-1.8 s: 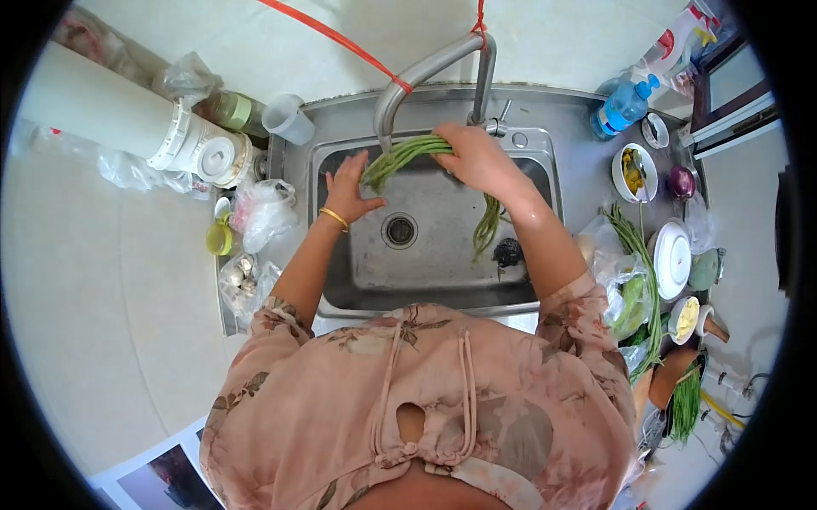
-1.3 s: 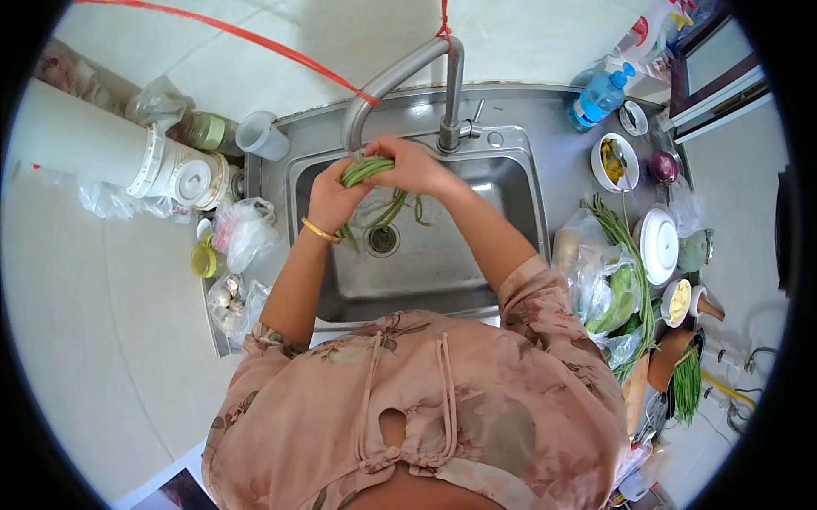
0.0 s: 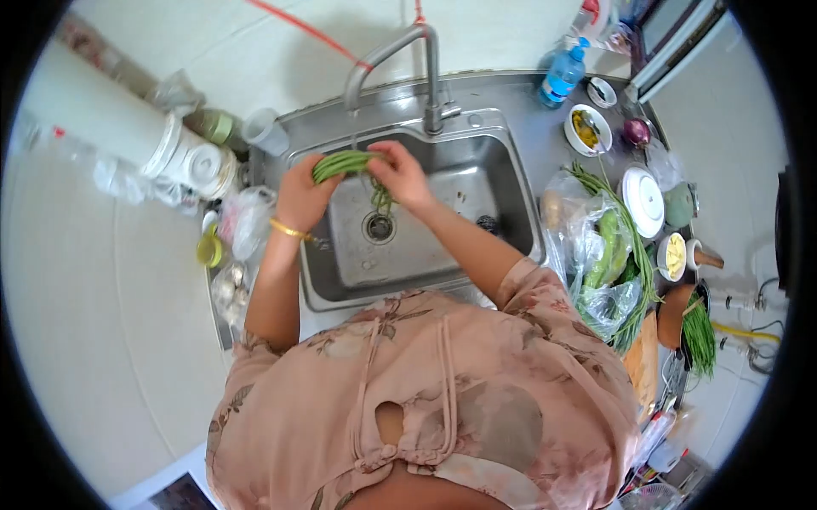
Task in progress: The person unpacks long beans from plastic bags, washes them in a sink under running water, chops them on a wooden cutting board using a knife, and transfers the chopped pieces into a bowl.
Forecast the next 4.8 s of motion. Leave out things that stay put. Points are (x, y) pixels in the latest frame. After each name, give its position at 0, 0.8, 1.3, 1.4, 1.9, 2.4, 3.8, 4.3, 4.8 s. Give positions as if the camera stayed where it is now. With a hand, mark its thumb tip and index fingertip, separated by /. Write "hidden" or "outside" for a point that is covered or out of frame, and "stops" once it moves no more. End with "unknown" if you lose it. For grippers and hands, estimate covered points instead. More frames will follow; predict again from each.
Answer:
bunch of long green beans: (347, 162) (405, 176) (590, 329) (635, 373) (677, 424) (630, 397) (611, 409) (609, 410) (616, 411)
steel cleaver: hidden (619, 436) (619, 436) (619, 436) (616, 438) (612, 466) (649, 419) (632, 441) (621, 451)
left hand: (339, 173)/(330, 168) (381, 199)/(372, 191) (580, 331)/(572, 326) (630, 379)/(628, 372) (668, 429)/(665, 424) (618, 390)/(615, 388) (623, 389)/(623, 394) (634, 385)/(627, 388) (628, 413)/(630, 399)
right hand: (366, 168)/(370, 147) (422, 195)/(431, 186) (597, 378)/(620, 361) (608, 408)/(624, 402) (593, 471)/(606, 467) (588, 489)/(581, 489) (645, 454)/(647, 451) (634, 468)/(635, 466) (614, 482)/(612, 484)

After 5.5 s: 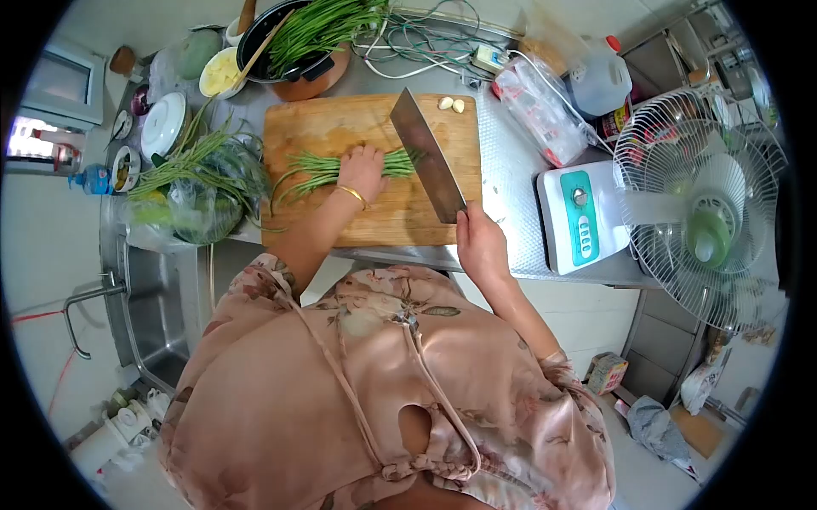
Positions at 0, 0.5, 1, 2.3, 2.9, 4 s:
bunch of long green beans: (345, 168) (335, 178) (330, 176) (320, 181) (334, 177) (345, 176)
steel cleaver: (428, 156) (395, 142) (398, 144) (373, 154) (377, 160) (359, 164)
left hand: (382, 178)/(380, 155) (380, 176)/(382, 161) (379, 184)/(369, 153) (363, 183)/(358, 162) (363, 187)/(348, 154) (353, 187)/(343, 162)
right hand: (462, 215)/(469, 217) (425, 191)/(436, 192) (432, 207)/(443, 209) (404, 198)/(415, 200) (410, 213)/(422, 211) (389, 208)/(401, 209)

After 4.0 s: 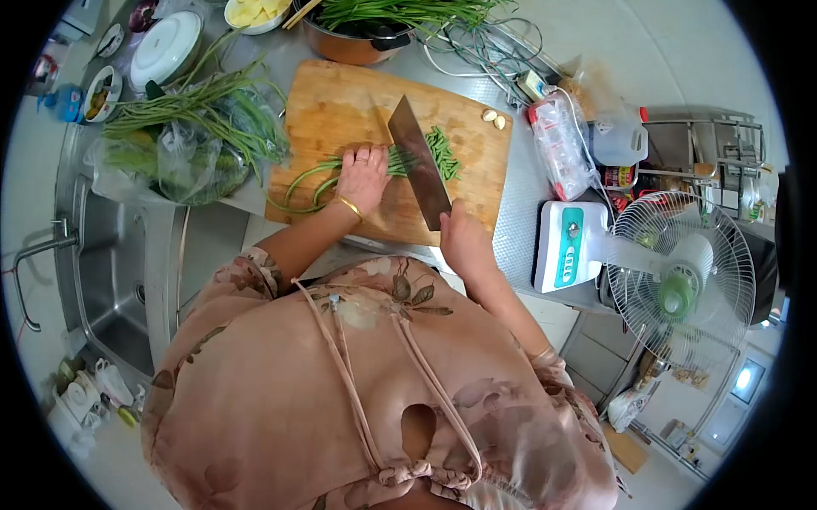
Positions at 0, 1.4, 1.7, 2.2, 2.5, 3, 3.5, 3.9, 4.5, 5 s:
bunch of long green beans: (383, 163) (380, 165) (409, 156) (420, 158) (411, 155) (417, 155) (406, 154) (407, 157) (407, 157) (398, 156)
steel cleaver: (420, 162) (410, 151) (394, 163) (395, 140) (382, 163) (380, 135) (360, 147) (365, 157) (359, 149) (337, 156)
left hand: (388, 177)/(384, 148) (374, 181)/(362, 144) (368, 180)/(359, 150) (368, 179)/(357, 143) (361, 182)/(349, 151) (361, 175)/(356, 143) (348, 181)/(347, 160) (343, 184)/(340, 165) (348, 178)/(347, 166) (335, 181)/(335, 177)
right hand: (444, 217)/(454, 219) (436, 216)/(448, 218) (425, 214)/(436, 217) (419, 201)/(431, 202) (414, 215)/(427, 217) (407, 191)/(418, 191) (392, 194)/(406, 194) (402, 212)/(414, 209) (391, 202)/(402, 200) (377, 207)/(389, 204)

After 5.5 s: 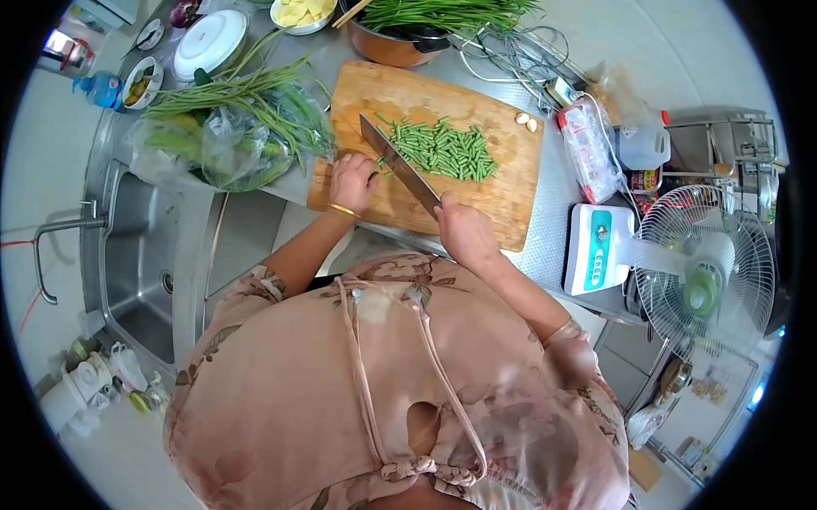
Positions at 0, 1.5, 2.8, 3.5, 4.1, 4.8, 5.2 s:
steel cleaver: (400, 166) (409, 170) (483, 156) (540, 179) (531, 180) (488, 150) (495, 148)
left hand: (375, 177)/(373, 169) (375, 180)/(376, 172) (379, 151)/(381, 141) (450, 66)/(442, 60) (462, 75)/(463, 74) (436, 149)/(413, 108) (440, 147)/(423, 112)
right hand: (439, 211)/(450, 211) (448, 213)/(461, 215) (506, 214)/(512, 221) (551, 237)/(553, 233) (541, 236)/(542, 235) (512, 206)/(513, 204) (518, 203)/(520, 206)

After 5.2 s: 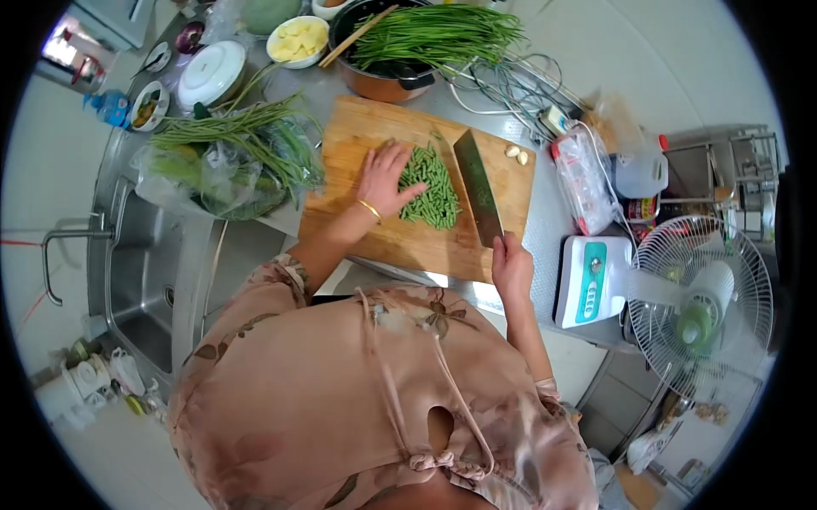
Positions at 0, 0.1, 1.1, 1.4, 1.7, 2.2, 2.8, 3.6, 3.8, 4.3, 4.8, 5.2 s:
bunch of long green beans: (428, 187) (427, 189) (432, 193) (438, 193) (449, 189) (439, 189) (260, 90) (279, 43) (281, 36) (286, 22) (308, 33) (303, 36)
steel cleaver: (477, 186) (489, 189) (478, 210) (466, 207) (477, 211) (463, 202) (276, 100) (273, 43) (270, 41) (267, 33) (269, 35) (257, 43)
left hand: (423, 185)/(408, 150) (427, 171)/(420, 144) (421, 232)/(427, 168) (464, 242)/(460, 188) (485, 232)/(485, 208) (473, 227)/(471, 204) (276, 110)/(270, 89) (287, 40)/(292, 33) (290, 36)/(294, 31) (295, 36)/(304, 32) (302, 32)/(307, 30) (298, 23)/(307, 16)
right hand: (499, 241)/(502, 243) (505, 244)/(506, 246) (481, 253)/(480, 257) (472, 251)/(468, 255) (483, 254)/(480, 258) (477, 249)/(476, 254) (293, 141)/(296, 149) (278, 56)/(278, 58) (279, 48)/(278, 52) (281, 34)/(278, 37) (282, 42)/(281, 46) (278, 57)/(277, 64)

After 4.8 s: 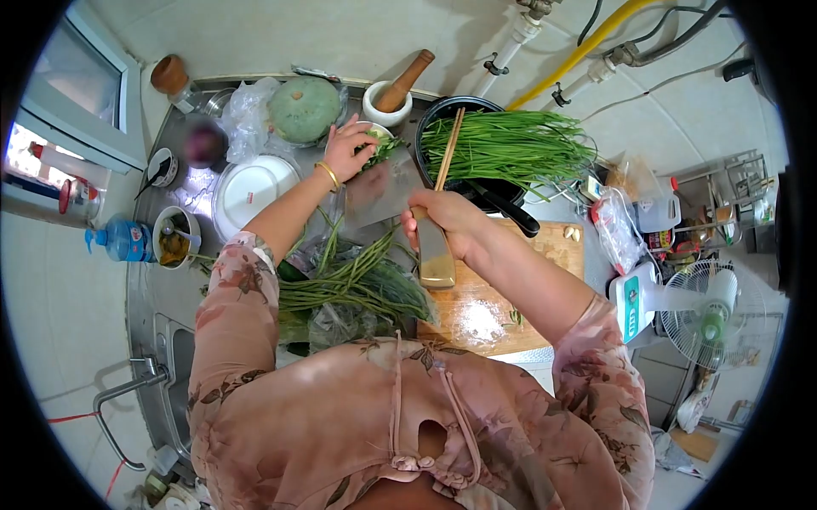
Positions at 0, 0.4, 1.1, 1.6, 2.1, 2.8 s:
bunch of long green beans: (377, 149) (373, 154) (356, 152) (331, 185) (530, 279) (562, 259)
steel cleaver: (383, 189) (411, 228) (588, 309) (578, 305) (576, 302) (571, 302)
white bowl of potato pieces: (368, 144) (368, 144) (357, 154) (331, 187) (529, 281) (562, 264)
left hand: (371, 149)/(375, 146) (366, 140)/(368, 125) (331, 154)/(335, 153) (295, 208)/(303, 198) (495, 291)/(494, 275) (522, 261)/(516, 253)
right hand: (408, 202)/(407, 207) (460, 257)/(453, 260) (581, 349)/(581, 350) (578, 341)/(576, 341) (578, 335)/(580, 338) (576, 335)/(584, 332)

